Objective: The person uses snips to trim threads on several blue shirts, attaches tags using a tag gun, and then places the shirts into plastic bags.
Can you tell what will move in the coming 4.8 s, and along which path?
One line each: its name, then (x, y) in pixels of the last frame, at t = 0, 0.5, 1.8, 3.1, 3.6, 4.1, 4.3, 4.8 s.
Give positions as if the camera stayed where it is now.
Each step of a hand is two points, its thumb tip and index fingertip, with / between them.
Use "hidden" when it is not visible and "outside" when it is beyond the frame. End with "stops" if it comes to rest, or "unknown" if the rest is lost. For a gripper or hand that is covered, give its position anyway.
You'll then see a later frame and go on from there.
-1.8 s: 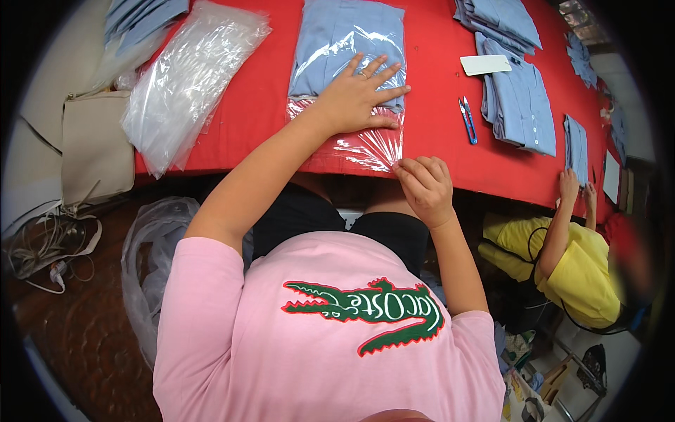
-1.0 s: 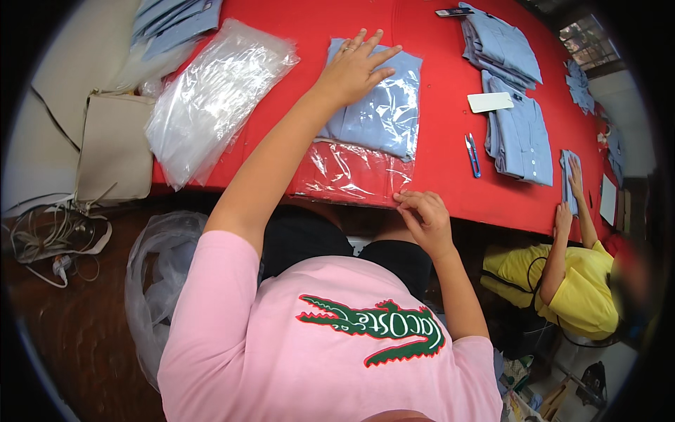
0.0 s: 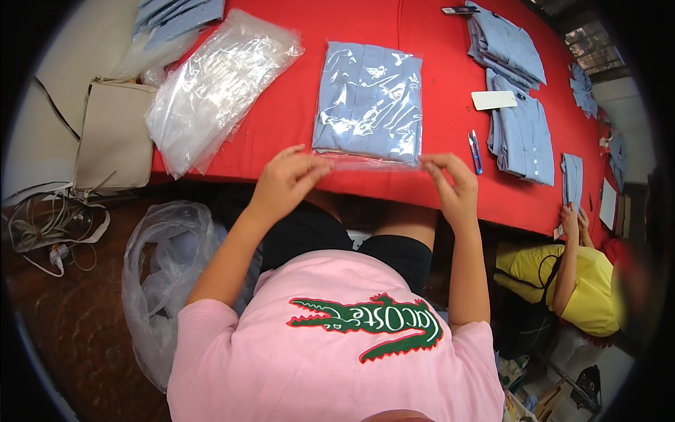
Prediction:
folded light blue shirt: (369, 102) (372, 97) (333, 92) (155, 29) stops
clear plastic bag: (369, 108) (371, 100) (335, 89) (154, 30) stops
clear plastic bag: hidden hidden hidden (207, 81) (327, 32) (370, 52) (376, 59) (498, 122)
left hand: (324, 171)/(326, 165) (321, 103)/(320, 84) (291, 113)/(299, 99) (216, 95)/(217, 87) (263, 31)/(259, 23) (294, 53)/(278, 32) (293, 53)/(279, 34) (265, 48)/(246, 31)
right hand: (428, 167)/(424, 159) (424, 116)/(434, 97) (453, 120)/(448, 105) (352, 160)/(359, 127) (397, 32)/(397, 30) (438, 87)/(431, 89) (444, 99)/(438, 101) (535, 199)/(536, 188)

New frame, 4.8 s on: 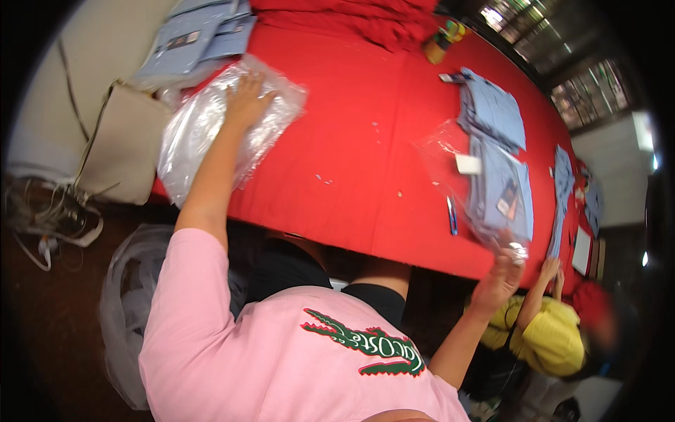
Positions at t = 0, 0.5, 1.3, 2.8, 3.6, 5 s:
clear plastic bag: (475, 190) (375, 222) (445, 304) (431, 276) (439, 256) (375, 211)
folded light blue shirt: (501, 192) (501, 192) (501, 192) (356, 208) (351, 204) (347, 207)
blue thread snips: (451, 215) (451, 215) (451, 215) (451, 215) (450, 207) (340, 140)
left hand: (275, 93)/(260, 71) (343, 190)/(344, 183) (458, 300)/(474, 292) (334, 240)/(342, 214) (313, 128)/(313, 125) (314, 139)/(321, 142)
right hand: (501, 256)/(503, 247) (366, 294)/(361, 276) (461, 306)/(455, 265) (455, 262)/(445, 238) (450, 212)/(456, 213) (327, 145)/(329, 150)

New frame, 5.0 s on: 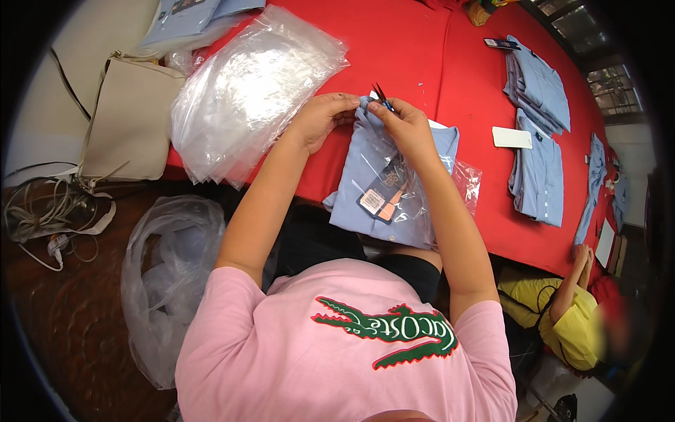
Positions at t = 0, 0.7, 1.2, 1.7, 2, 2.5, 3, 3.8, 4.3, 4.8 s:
clear plastic bag: (422, 181) (422, 182) (426, 192) (425, 194) (422, 190) (420, 189) (413, 186) (489, 299) (479, 292) (454, 277)
blue thread snips: (385, 100) (398, 87) (387, 101) (374, 107) (390, 98) (374, 100) (390, 84) (576, 300) (543, 268) (499, 214)
navy hang tag: (385, 190) (385, 190) (385, 190) (385, 190) (385, 190) (385, 190) (385, 190) (385, 190) (367, 157) (399, 182)
left hand: (355, 98)/(363, 101) (362, 104)/(365, 102) (358, 91)/(356, 89) (358, 91)/(360, 87) (337, 98)/(340, 93) (355, 104)/(351, 90) (356, 107)/(356, 95) (384, 126)/(375, 107) (359, 160)/(362, 140) (394, 173)/(397, 160)
right hand: (371, 105)/(372, 111) (382, 96)/(378, 100) (372, 107)/(382, 114) (366, 114)/(376, 119) (374, 104)/(377, 111) (368, 108)/(376, 106) (383, 95)/(379, 99) (569, 299)/(568, 291) (536, 261)/(534, 256) (486, 210)/(486, 206)

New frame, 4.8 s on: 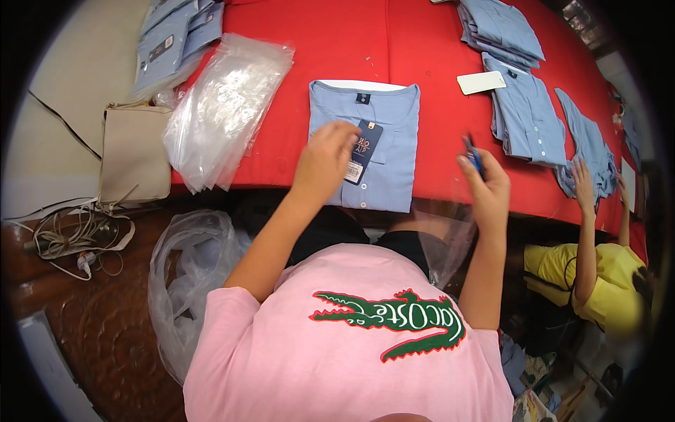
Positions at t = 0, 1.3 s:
clear plastic bag: (445, 237) (394, 218)
blue thread snips: (475, 157) (395, 125)
left hand: (356, 145)/(356, 132) (351, 133)/(344, 123)
right hand: (460, 157)/(462, 154) (384, 128)/(389, 138)

